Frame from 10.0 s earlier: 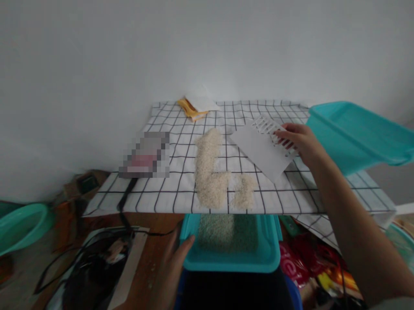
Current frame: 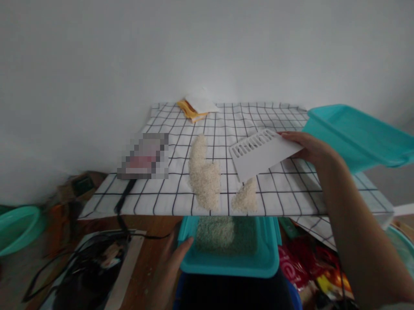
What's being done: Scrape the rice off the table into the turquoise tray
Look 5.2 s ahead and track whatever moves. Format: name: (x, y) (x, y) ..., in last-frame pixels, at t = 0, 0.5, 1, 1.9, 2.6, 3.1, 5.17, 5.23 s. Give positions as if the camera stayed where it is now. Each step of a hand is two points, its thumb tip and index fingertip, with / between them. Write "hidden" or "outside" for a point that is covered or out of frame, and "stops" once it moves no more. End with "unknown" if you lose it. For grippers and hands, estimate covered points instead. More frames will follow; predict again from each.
white slotted plastic scraper: (263, 153) (261, 145) (270, 139) (261, 148) (253, 162) (252, 176) (263, 136) (277, 121)
right hand: (280, 136)/(279, 136) (280, 136)/(283, 141) (289, 123)/(283, 124) (284, 127)/(277, 123) (266, 147)/(261, 147) (264, 158)/(256, 154) (284, 129)/(286, 132) (290, 126)/(292, 127)

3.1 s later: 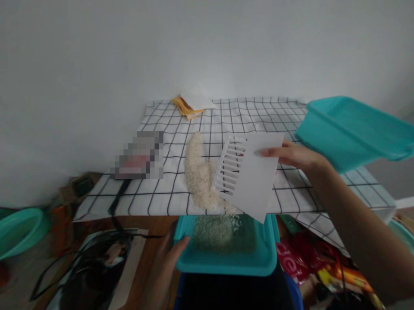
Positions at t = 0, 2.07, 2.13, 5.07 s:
white slotted plastic scraper: (248, 173) (260, 132) (273, 116) (187, 118)
turquoise tray with rice: (226, 244) (230, 245) (231, 246) (230, 235)
right hand: (261, 155)/(253, 151) (281, 124)/(284, 127) (287, 120)/(289, 121) (205, 115)/(200, 107)

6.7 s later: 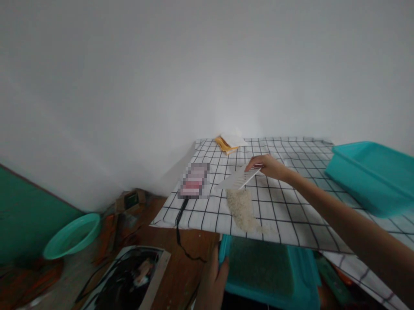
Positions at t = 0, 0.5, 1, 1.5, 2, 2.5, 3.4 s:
white slotted plastic scraper: (240, 177) (251, 191) (257, 193) (241, 197) (261, 204) (272, 169) (270, 169)
pile of white rice: (242, 208) (243, 215) (245, 217) (249, 213) (260, 228) (255, 210) (255, 210)
left hand: (227, 253)/(226, 240) (226, 253)/(223, 244) (226, 255)/(220, 243) (226, 257)/(222, 246) stops
right hand: (258, 170)/(247, 174) (269, 180)/(261, 184) (282, 184)/(266, 186) (258, 183)/(248, 188) (271, 188)/(266, 193) (283, 171)/(280, 170) (285, 168)/(280, 161)

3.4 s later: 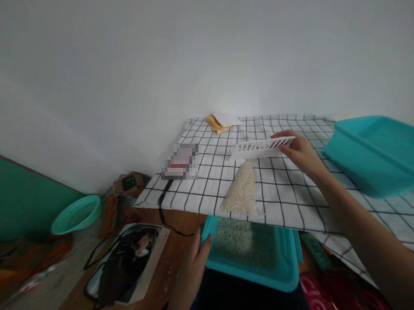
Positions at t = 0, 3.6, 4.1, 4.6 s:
white slotted plastic scraper: (261, 149) (290, 129) (259, 146) (249, 158)
right hand: (278, 147)/(272, 140) (297, 135)/(293, 137) (272, 152)/(269, 154) (267, 163)/(262, 163)

